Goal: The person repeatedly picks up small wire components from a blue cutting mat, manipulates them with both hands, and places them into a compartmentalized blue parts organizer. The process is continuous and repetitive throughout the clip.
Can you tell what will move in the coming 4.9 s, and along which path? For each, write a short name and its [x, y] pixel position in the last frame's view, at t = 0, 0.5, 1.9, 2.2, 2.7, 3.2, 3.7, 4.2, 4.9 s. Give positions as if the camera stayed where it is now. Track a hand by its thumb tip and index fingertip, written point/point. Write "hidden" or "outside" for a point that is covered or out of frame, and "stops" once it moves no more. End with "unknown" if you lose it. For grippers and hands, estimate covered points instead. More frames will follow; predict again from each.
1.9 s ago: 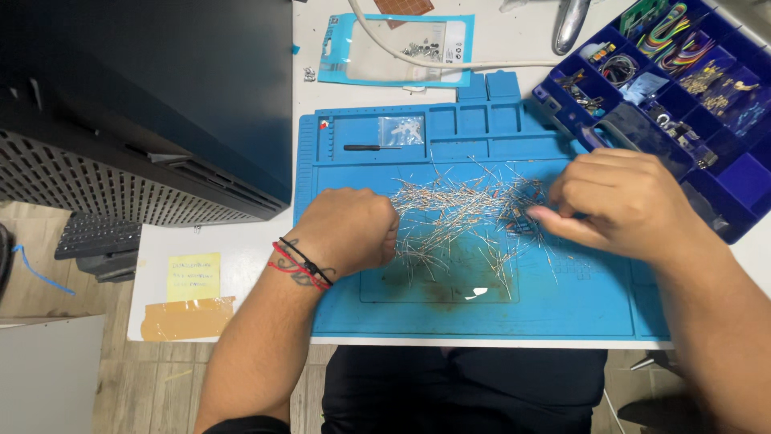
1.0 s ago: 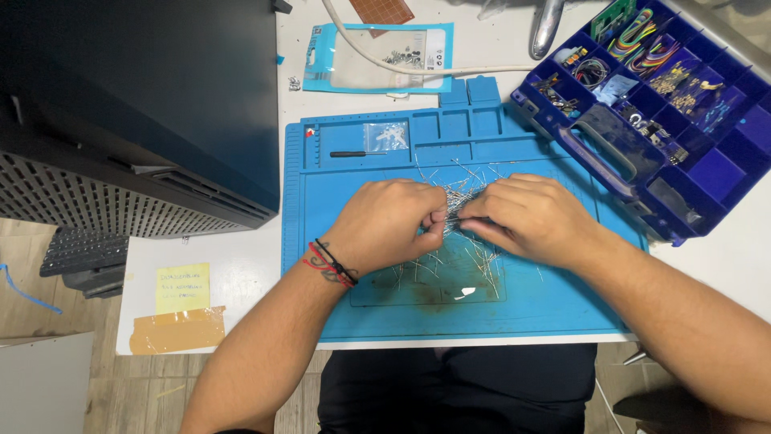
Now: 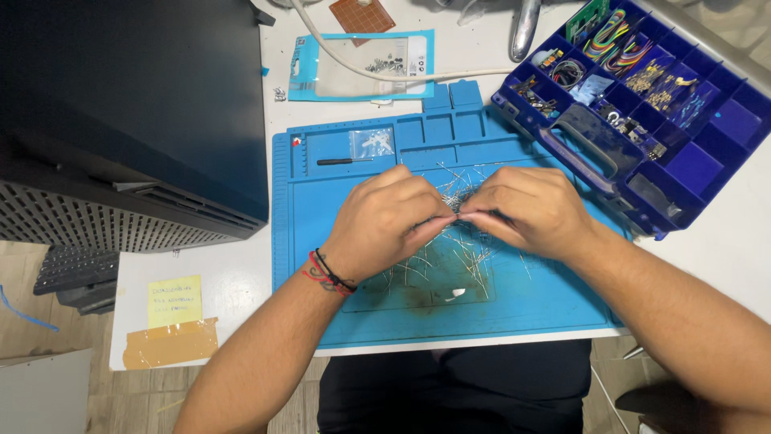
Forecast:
small blue component with wire leads: [458, 216] [462, 220] [584, 124] [746, 47] hidden hidden hidden hidden hidden
small blue component with wire leads: hidden hidden hidden hidden hidden hidden [497, 227] [494, 230] [478, 221]
left hand: [448, 214]/[444, 215] [451, 216]/[444, 219] [461, 217]/[460, 187] [464, 224]/[454, 200] [462, 220]/[450, 209] [456, 214]/[444, 206] [469, 282]/[474, 262] [462, 269]/[452, 258] [468, 232]/[467, 222]
right hand: [461, 208]/[464, 209] [467, 216]/[474, 220] [615, 133]/[585, 134] outside/[767, 41] outside [663, 91]/[702, 30] [500, 234]/[502, 222] [498, 235]/[504, 228] [476, 222]/[483, 219]

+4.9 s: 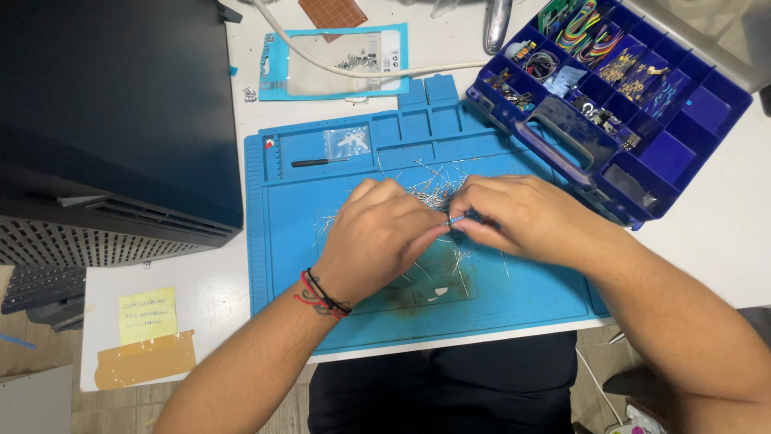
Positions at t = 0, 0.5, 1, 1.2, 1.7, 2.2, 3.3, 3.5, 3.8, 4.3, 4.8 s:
small blue component with wire leads: [455, 219] [450, 206] [453, 207] [450, 197] [444, 197] [448, 204] [445, 205] [444, 207] [441, 204] [441, 204] [448, 221]
left hand: [446, 231]/[444, 221] [443, 210]/[450, 199] [441, 209]/[448, 201] [434, 203]/[437, 196] [434, 205]/[439, 193] [441, 215]/[440, 202] [437, 212]/[438, 201] [435, 212]/[439, 202] [435, 211]/[438, 202] [434, 206]/[447, 199] [437, 220]/[455, 212]
right hand: [454, 220]/[461, 217] [452, 210]/[451, 203] [449, 210]/[454, 205] [451, 201]/[450, 195] [451, 198]/[451, 193] [450, 205]/[452, 198] [448, 203]/[448, 202] [447, 206]/[448, 203] [452, 200]/[448, 198] [450, 201]/[452, 202] [455, 216]/[458, 219]

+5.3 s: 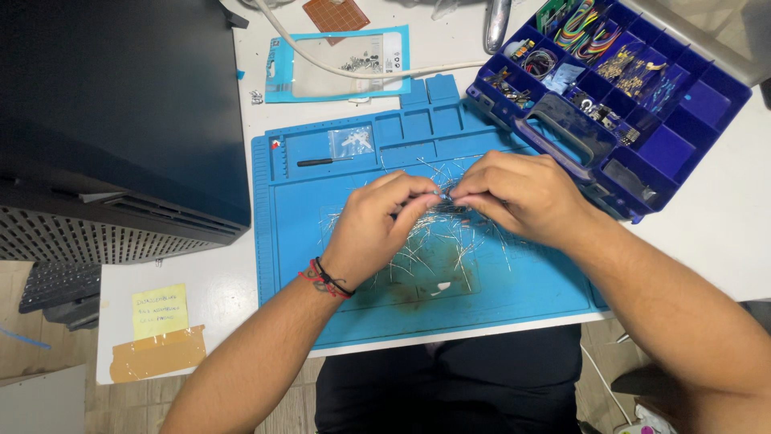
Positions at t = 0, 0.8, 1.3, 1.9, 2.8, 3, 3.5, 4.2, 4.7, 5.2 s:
small blue component with wire leads: [445, 198] [446, 195] [450, 204] [627, 68] hidden hidden hidden hidden hidden hidden
small blue component with wire leads: hidden hidden hidden hidden hidden hidden hidden hidden [380, 230] [391, 218]
left hand: [433, 198]/[440, 191] [442, 204]/[443, 193] [446, 211]/[448, 200] [437, 197]/[438, 196] [395, 183]/[381, 184] [393, 204]/[386, 196] [360, 179]/[357, 171] [368, 184]/[363, 176] [372, 187]/[368, 184] [382, 235]/[377, 227]
right hand: [454, 194]/[454, 196] [452, 194]/[452, 194] [455, 201]/[451, 205] [647, 70]/[646, 69] [670, 59]/[667, 46] [509, 166]/[509, 154] [380, 288]/[372, 275] [386, 255]/[379, 244] [392, 239]/[379, 229] [402, 219]/[392, 203]

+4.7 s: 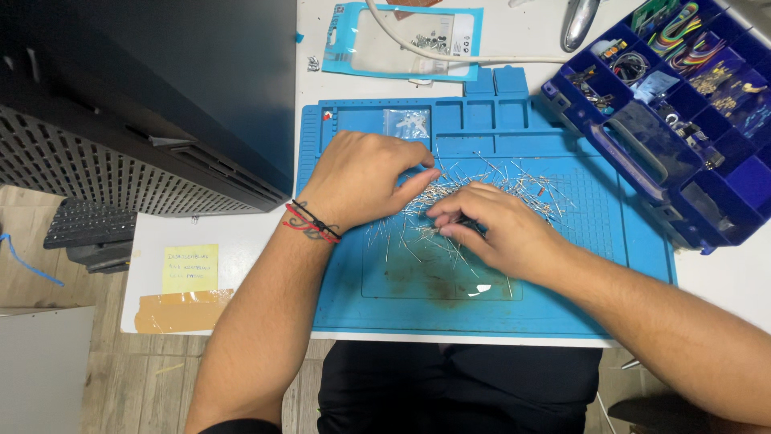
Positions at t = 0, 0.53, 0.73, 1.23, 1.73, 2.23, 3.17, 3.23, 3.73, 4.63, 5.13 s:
small blue component with wire leads: [430, 219] [445, 209] [453, 200] [467, 186] [473, 185] [489, 183] [487, 190] [486, 192] [486, 187] outside hidden
left hand: [432, 173]/[426, 170] [435, 225]/[429, 216] [441, 199]/[438, 202] [463, 189]/[460, 187] [471, 187]/[470, 179] [485, 187]/[484, 188] [478, 188]/[481, 194] [478, 191]/[482, 196] [483, 189]/[480, 189] [480, 185]/[477, 165] [474, 181]/[467, 169]
right hand: [441, 231]/[429, 219] [455, 211]/[448, 193] [459, 205]/[454, 187] [471, 187]/[471, 181] [481, 184]/[480, 183] [491, 178]/[496, 181] [497, 180]/[493, 182] [495, 182]/[492, 185] [495, 179]/[492, 179] outside outside

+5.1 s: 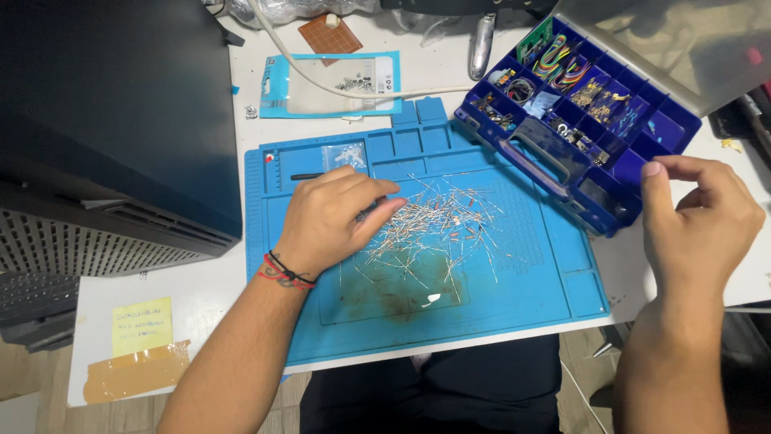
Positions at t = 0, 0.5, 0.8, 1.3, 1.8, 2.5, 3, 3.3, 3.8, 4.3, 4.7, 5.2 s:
left hand: [401, 204]/[394, 194] [402, 240]/[408, 225] [383, 222]/[401, 209] [289, 154]/[323, 136] [345, 183]/[362, 165] [361, 216]/[365, 205] [359, 237]/[367, 207] [344, 228]/[353, 242] [402, 245]/[420, 218] [386, 234]/[401, 226] [391, 224]/[399, 221] [396, 222]/[398, 222]
right hand: [652, 167]/[653, 168] [468, 185]/[462, 183] [482, 158]/[470, 151] [490, 153]/[484, 137] [434, 216]/[425, 185] [413, 269]/[403, 242] [419, 254]/[408, 216] [442, 206]/[423, 194] [472, 190]/[440, 179] [468, 181]/[445, 174] [422, 245]/[431, 243] [411, 245]/[425, 245]

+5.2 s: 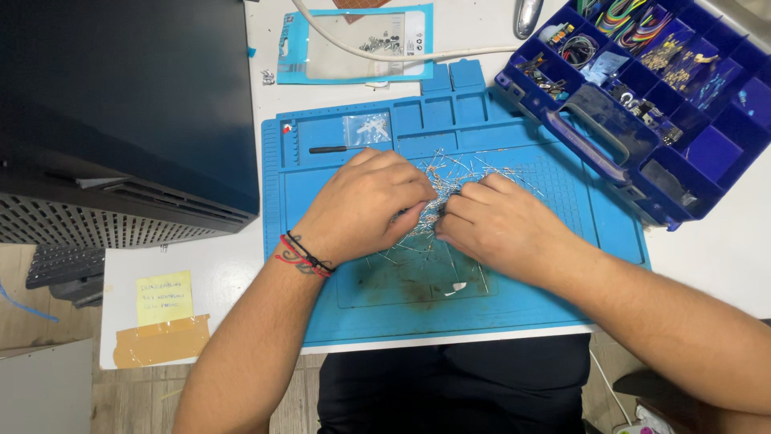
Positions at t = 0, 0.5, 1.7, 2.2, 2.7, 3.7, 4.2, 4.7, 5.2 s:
small reddish component with wire leads: hidden [456, 206] [462, 199] [462, 206] [464, 203] stops
left hand: [423, 203]/[425, 202] [448, 222]/[459, 185] [451, 200]/[457, 202] [456, 206]/[460, 209] [457, 207]/[461, 208] [459, 208]/[468, 205] [461, 215]/[467, 200] [462, 210]/[467, 199] [456, 206]/[465, 200]
right hand: [438, 228]/[454, 228] [457, 205]/[466, 204] [467, 193]/[471, 195] [467, 203]/[469, 206] [467, 197]/[469, 199] [471, 194]/[475, 197] stops

